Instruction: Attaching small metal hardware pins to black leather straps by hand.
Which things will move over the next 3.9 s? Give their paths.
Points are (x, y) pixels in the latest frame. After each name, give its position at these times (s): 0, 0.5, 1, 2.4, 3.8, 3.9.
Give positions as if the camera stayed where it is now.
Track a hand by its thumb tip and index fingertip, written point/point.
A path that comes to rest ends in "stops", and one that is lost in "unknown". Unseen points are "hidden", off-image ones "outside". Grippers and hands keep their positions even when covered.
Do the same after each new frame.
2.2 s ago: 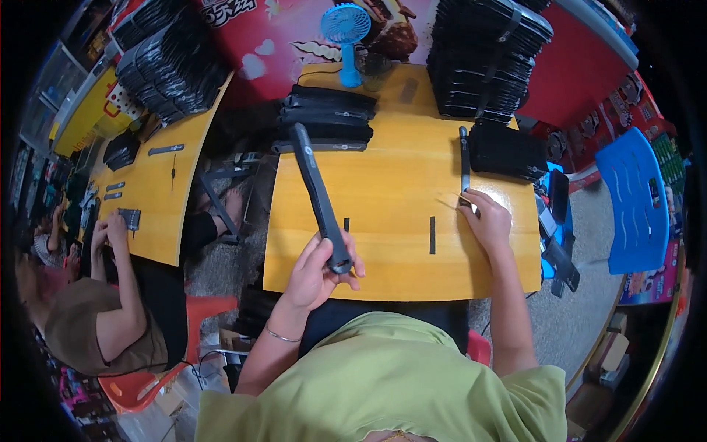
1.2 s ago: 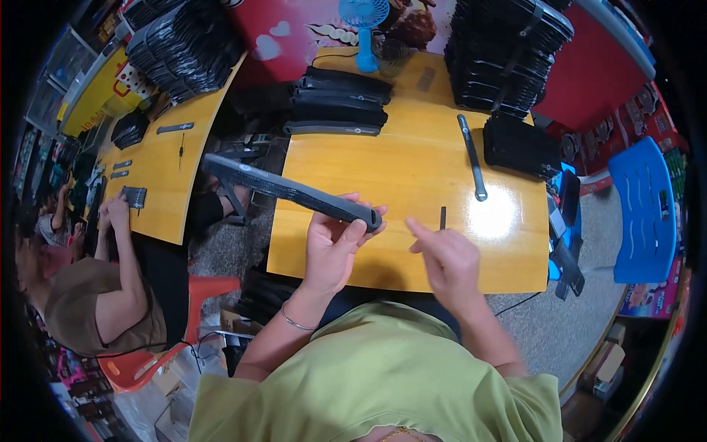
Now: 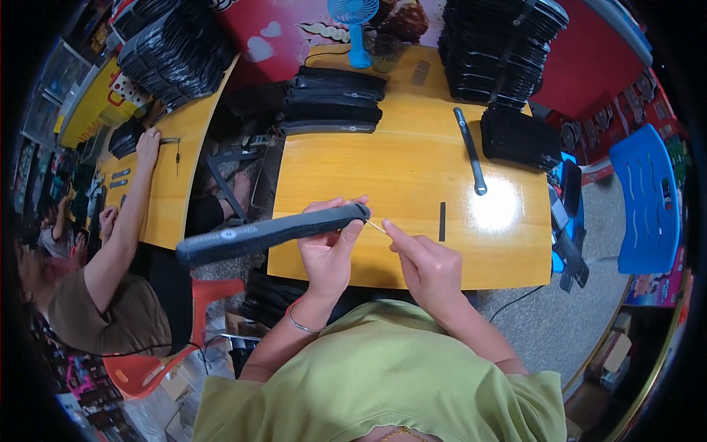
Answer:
bundle of black straps: (274, 231) (314, 275) (324, 278) (289, 189) (313, 183) (314, 182)
left hand: (365, 220)/(344, 199) (359, 216)/(342, 202) (358, 212)/(348, 201) (355, 205)/(343, 187) (371, 223)/(357, 186) (371, 225)/(358, 188)
right hand: (407, 246)/(391, 220) (381, 242)/(366, 224) (385, 231)/(373, 220) (383, 221)/(377, 201) (382, 222)/(378, 219) (382, 223)/(378, 219)

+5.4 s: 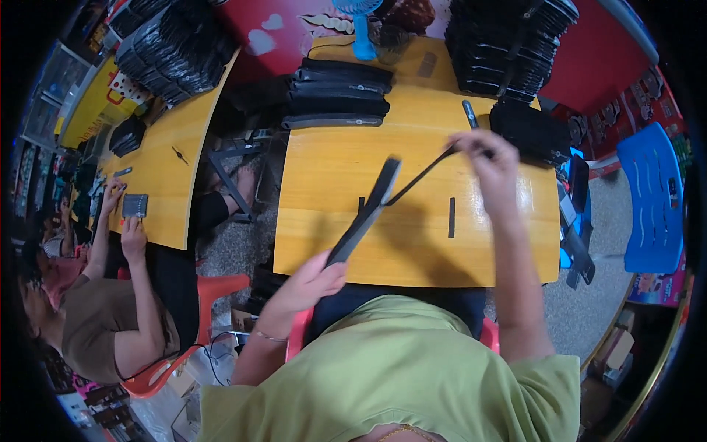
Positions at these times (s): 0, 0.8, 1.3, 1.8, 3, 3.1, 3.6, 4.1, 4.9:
bundle of black straps: (363, 219) (405, 95) (399, 89) (342, 113) (298, 222) (298, 229) (317, 247) (321, 157) (328, 167)
thin wooden pick: hidden (454, 162) (457, 159) hidden (392, 215) (391, 213) (390, 209) (381, 202) (361, 205)
single black logo strap: (418, 179) (446, 136) (452, 131) (458, 143) stops
left hand: (346, 265)/(347, 270) (387, 123)/(377, 104) (374, 106)/(367, 98) (367, 143)/(381, 144) (386, 211)/(365, 190) (386, 210)/(365, 191) (392, 216)/(380, 200) (389, 210)/(366, 170) (365, 220)/(358, 226)
right hand: (462, 147)/(452, 141) (454, 175)/(461, 152) (463, 167)/(464, 146) (450, 184)/(445, 164) (422, 232)/(404, 205) (419, 231)/(403, 203) (400, 218)/(394, 189) (397, 211)/(393, 200) (375, 214)/(370, 211)

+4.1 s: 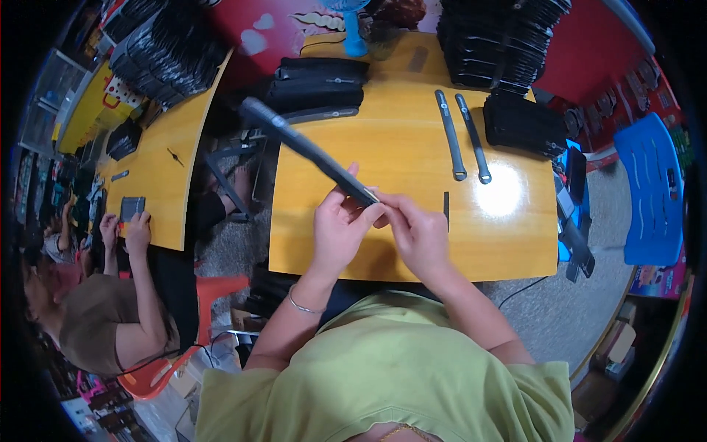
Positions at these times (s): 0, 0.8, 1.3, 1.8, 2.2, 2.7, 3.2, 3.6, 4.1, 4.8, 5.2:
bundle of black straps: (313, 152) (320, 162) (334, 213) (300, 156) (259, 173) (405, 207) (520, 85) (550, 134) (532, 96) (531, 111) (564, 133)
thin wooden pick: (373, 197) (354, 200) (352, 212) (350, 227) hidden hidden hidden hidden hidden hidden hidden
single black logo strap: hidden hidden (383, 194) (326, 190) (303, 198) hidden hidden hidden hidden hidden hidden
left hand: (382, 204)/(358, 165) (358, 215)/(351, 221) (339, 276)/(325, 277) (324, 224)/(329, 209) (295, 232)/(303, 222) (243, 225)/(268, 230) (300, 244)/(291, 237) (298, 220)/(284, 212) (281, 223)/(307, 215) (256, 248)/(282, 232) (339, 234)/(343, 227)
right hand: (390, 205)/(386, 194) (368, 208)/(363, 206) (401, 156)/(390, 148) (359, 227)/(346, 221) (339, 231)/(327, 223) (426, 184)/(419, 153) (595, 132)/(597, 115) (605, 120)/(607, 102) (610, 102)/(609, 91) (606, 126)/(608, 107) (623, 141)/(622, 123)

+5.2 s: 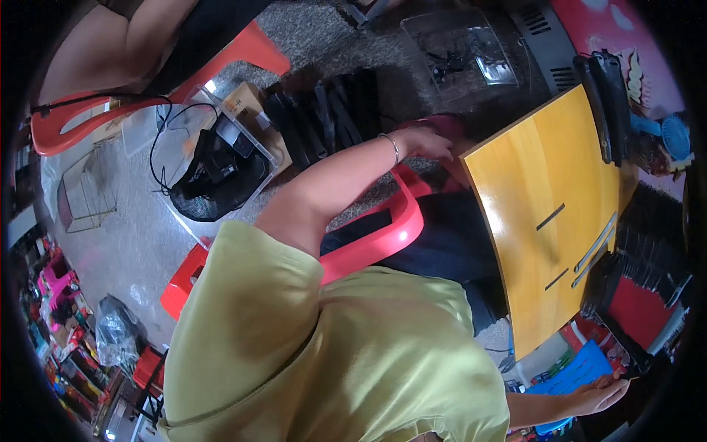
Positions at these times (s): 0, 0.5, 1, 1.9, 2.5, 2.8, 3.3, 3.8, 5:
bundle of black straps: (622, 337) (606, 351) (579, 296) (614, 255) (617, 251) (580, 263) (527, 157) (606, 203) (610, 210)
thin wooden pick: hidden hidden hidden (583, 312) (580, 319) (583, 293) (585, 260) (585, 237) (593, 259)
single black logo strap: hidden hidden (582, 321) (586, 320) (609, 302) (589, 297) (629, 271) (606, 229) (617, 245)
left hand: (452, 151)/(455, 149) (401, 69)/(406, 77) (578, 312)/(561, 342) (578, 305)/(582, 293) (576, 272)/(579, 270) (547, 294)/(541, 293) (505, 187)/(482, 198) (585, 233)/(579, 240) (584, 261)/(592, 241)
right hand: (626, 379)/(630, 373) (609, 391)/(615, 383) (596, 353)/(603, 348) (582, 319)/(589, 320) (577, 317)/(595, 311) (600, 296)/(602, 290) (638, 308)/(644, 304) (579, 246)/(590, 239) (592, 265)/(602, 257)

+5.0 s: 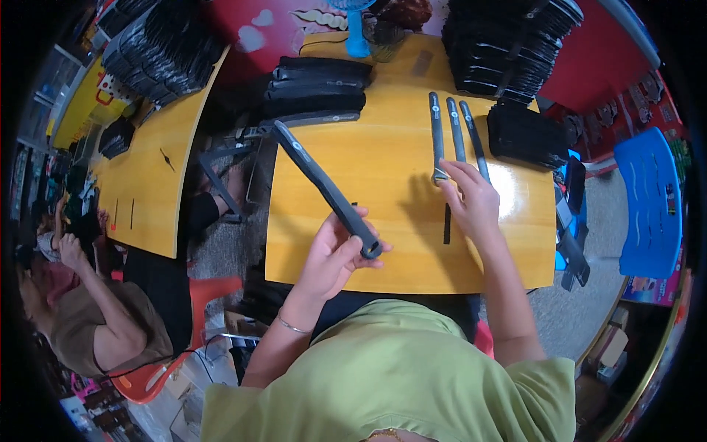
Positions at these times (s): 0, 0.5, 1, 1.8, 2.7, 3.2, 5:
bundle of black straps: (328, 190) (298, 200) (290, 235) (289, 226) (324, 163) (324, 182) (373, 184)
thin wooden pick: (441, 179) (387, 235) (391, 233) (388, 234) (376, 221) (390, 217) hidden
left hand: (363, 236)/(367, 209) (368, 223)/(356, 200) (374, 225)/(355, 210) (375, 226)/(357, 207) (384, 226)/(368, 210) (395, 225)/(390, 220) (369, 217)/(375, 221)
right hand: (448, 181)/(447, 163) (409, 248)/(395, 218) (407, 241)/(391, 217) (395, 237)/(385, 212) (396, 228)/(388, 224) (406, 221)/(401, 220) (417, 207)/(410, 197)

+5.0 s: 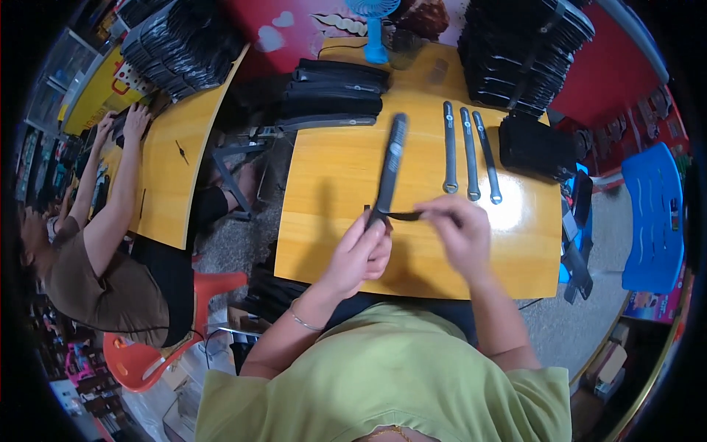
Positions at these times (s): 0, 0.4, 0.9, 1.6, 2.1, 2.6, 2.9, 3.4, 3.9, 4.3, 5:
bundle of black straps: (386, 188) (320, 247) (304, 197) (302, 190) (297, 190) (300, 190) (301, 191) (304, 190) (300, 189) (300, 186) (307, 186)
thin wooden pick: hidden hidden hidden (438, 162) (433, 165) (436, 166) (433, 164) (488, 185) (536, 207) (525, 204) (523, 209)
single black logo strap: (400, 215) (514, 123) (499, 130) (430, 144) (433, 141) (436, 143) (435, 141) (434, 148) stops
left hand: (380, 219)/(386, 224) (300, 279)/(308, 283) (303, 216)/(323, 216) (302, 207)/(320, 201) (299, 207)/(316, 200) (300, 206)/(317, 199) (301, 206)/(317, 199) (306, 201)/(323, 196) (302, 195)/(317, 189) (302, 193)/(317, 189) (308, 195)/(324, 190)
right hand: (427, 212)/(421, 202) (565, 112)/(560, 102) (556, 153)/(555, 143) (450, 166)/(444, 155) (425, 178)/(439, 154) (432, 175)/(443, 155) (435, 174)/(444, 154) (543, 206)/(529, 195) (522, 214)/(510, 208) (517, 216)/(504, 212) (513, 217)/(501, 213)

